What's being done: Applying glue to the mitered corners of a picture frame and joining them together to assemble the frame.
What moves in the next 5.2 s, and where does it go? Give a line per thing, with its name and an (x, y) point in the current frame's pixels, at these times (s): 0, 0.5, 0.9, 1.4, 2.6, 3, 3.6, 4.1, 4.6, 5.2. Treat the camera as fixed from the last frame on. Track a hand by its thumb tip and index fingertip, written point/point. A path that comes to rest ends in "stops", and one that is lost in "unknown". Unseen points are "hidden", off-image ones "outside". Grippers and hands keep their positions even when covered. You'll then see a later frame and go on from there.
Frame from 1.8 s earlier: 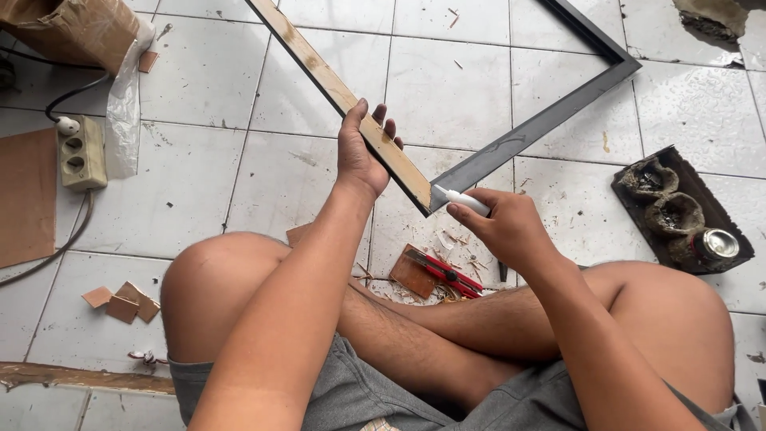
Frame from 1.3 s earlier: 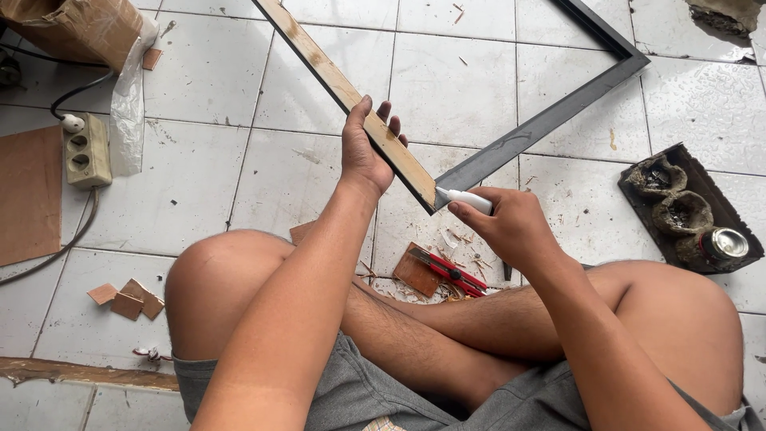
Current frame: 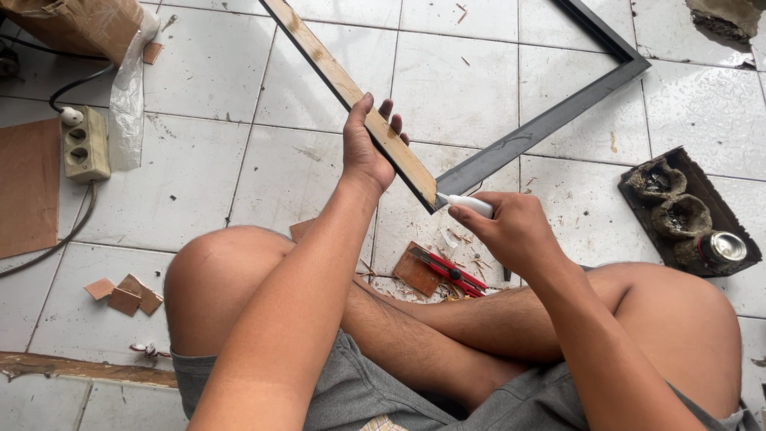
black and wood picture frame: (335, 79) (336, 80) (336, 80) (337, 81) (332, 62) (338, 65) (338, 69) stops
small white glue bottle: (472, 206) (471, 208) (470, 213) (471, 214) (579, 197) (573, 202) stops
right hand: (454, 214)/(463, 204) (454, 216)/(462, 208) (450, 221)/(458, 214) (454, 223)/(462, 216) (567, 206)/(581, 194) (525, 180)/(519, 182) (478, 204)/(473, 229) (511, 202)/(471, 201) (514, 187)/(473, 193) (457, 285)/(461, 260)

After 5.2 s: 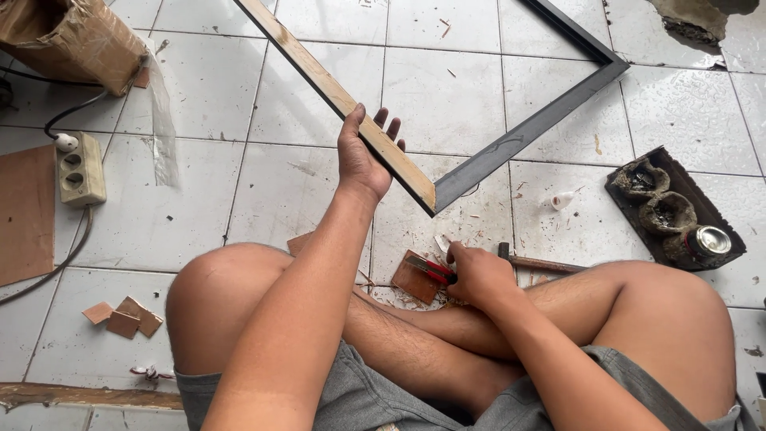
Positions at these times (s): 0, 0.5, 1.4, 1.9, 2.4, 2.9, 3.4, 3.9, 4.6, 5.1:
black and wood picture frame: (328, 87) (329, 89) (331, 86) (333, 84) (336, 89) (318, 97) (313, 97) (316, 91) stops
red utility knife: (436, 271) (394, 296) stops
reddish-brown square wood piece: (415, 278) (411, 271) (411, 232) (389, 243) (405, 232) (405, 229) (425, 246) (460, 198) (483, 199) (499, 199)
left hand: (360, 104)/(363, 107) (361, 104)/(363, 108) (363, 106)/(365, 109) (363, 105)/(364, 107) (366, 112)/(365, 117) (362, 130)/(358, 141) (360, 127)/(352, 140) (443, 163)/(427, 176) (434, 188)/(434, 197) (446, 214)/(437, 241)
right hand: (453, 289)/(456, 264) (422, 292)/(427, 252) (411, 240)/(412, 238) (388, 253)/(390, 231) (415, 227)/(434, 236) (430, 241)/(440, 221) (429, 271)/(448, 234) (487, 203)/(477, 208) (437, 222)/(456, 181) (520, 201)/(522, 198)

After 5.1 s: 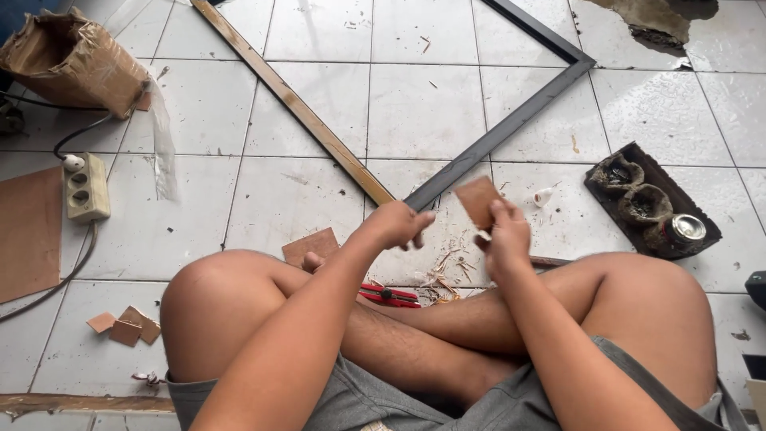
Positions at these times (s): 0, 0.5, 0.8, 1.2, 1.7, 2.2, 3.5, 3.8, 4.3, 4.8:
black and wood picture frame: (296, 107) (297, 113) (300, 112) (298, 113) (300, 110) (297, 108) (300, 111) (300, 114) (304, 110) (322, 109)
reddish-brown square wood piece: (479, 201) (433, 239) (423, 255) (395, 234) (391, 231) (390, 231) (414, 223) stops
left hand: (427, 218)/(421, 244) (379, 219)/(399, 201) (381, 205)/(401, 198) (383, 211)/(400, 199) (380, 207)/(399, 200) (376, 203)/(398, 190) (402, 215)/(387, 221) (400, 226)/(382, 214) (401, 220)/(384, 208) (397, 199)/(403, 213)
right hand: (498, 202)/(501, 199) (439, 234)/(442, 221) (432, 251)/(432, 237) (425, 248)/(426, 230) (410, 243)/(413, 237) (411, 241)/(411, 236) (434, 212)/(428, 222) (429, 213)/(428, 219) (438, 202)/(430, 210) (566, 137)/(552, 148)

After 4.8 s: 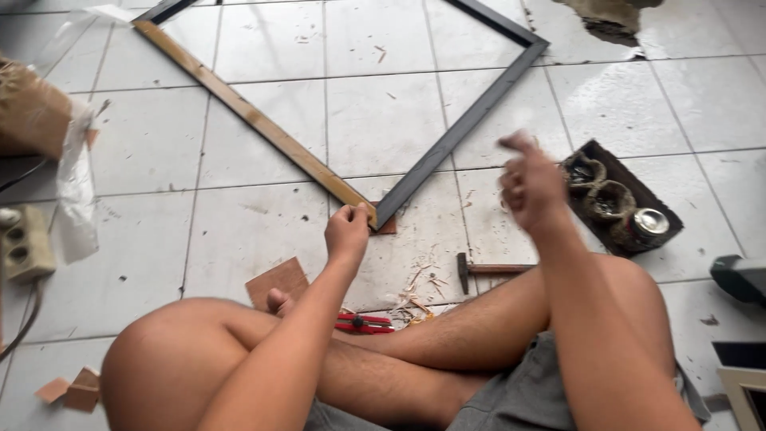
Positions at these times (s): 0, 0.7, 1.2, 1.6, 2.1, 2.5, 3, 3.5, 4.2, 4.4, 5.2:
black and wood picture frame: (263, 126) (268, 127) (271, 132) (276, 132) (277, 132) (274, 130) (271, 127) (272, 126) (262, 134) stops
pinch of small nails: hidden hidden hidden (593, 181) (524, 209) stops
single small nail: hidden hidden hidden hidden hidden hidden (548, 188) (551, 184) (389, 196) (377, 212) (364, 210)
left hand: (361, 207)/(369, 220) (379, 219)/(384, 223) (378, 214)/(386, 217) (380, 209)/(385, 210) (379, 204)/(383, 206) (376, 204)/(381, 206) (371, 204)/(374, 205) (382, 197)/(382, 198) (368, 273)/(365, 252) (368, 273)/(366, 248) (374, 276)/(372, 253)
right hand: (520, 130)/(508, 142) (604, 210)/(606, 204) (593, 207)/(599, 206) (597, 179)/(598, 183) (544, 192)/(544, 194) (556, 221)/(553, 220) (553, 191)/(547, 189) (551, 193)/(552, 191) (392, 199)/(389, 193) (382, 212)/(380, 208) (369, 211)/(368, 208)

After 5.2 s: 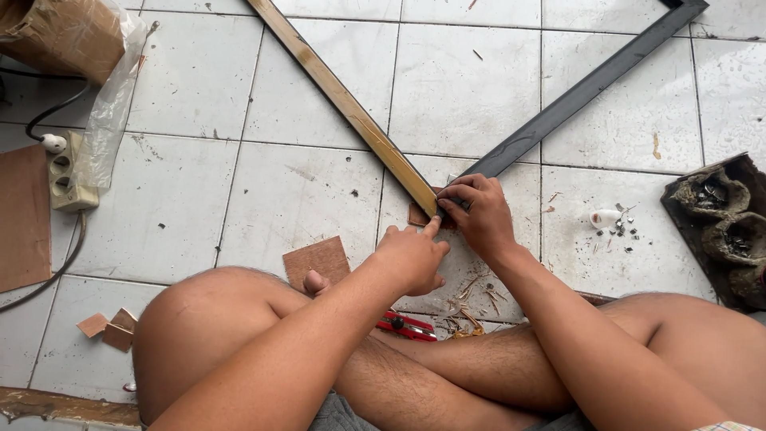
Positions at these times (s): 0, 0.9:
small hammer with wooden handle: (591, 298) (568, 283)
right hand: (444, 202)/(442, 197) (564, 293)/(568, 278)

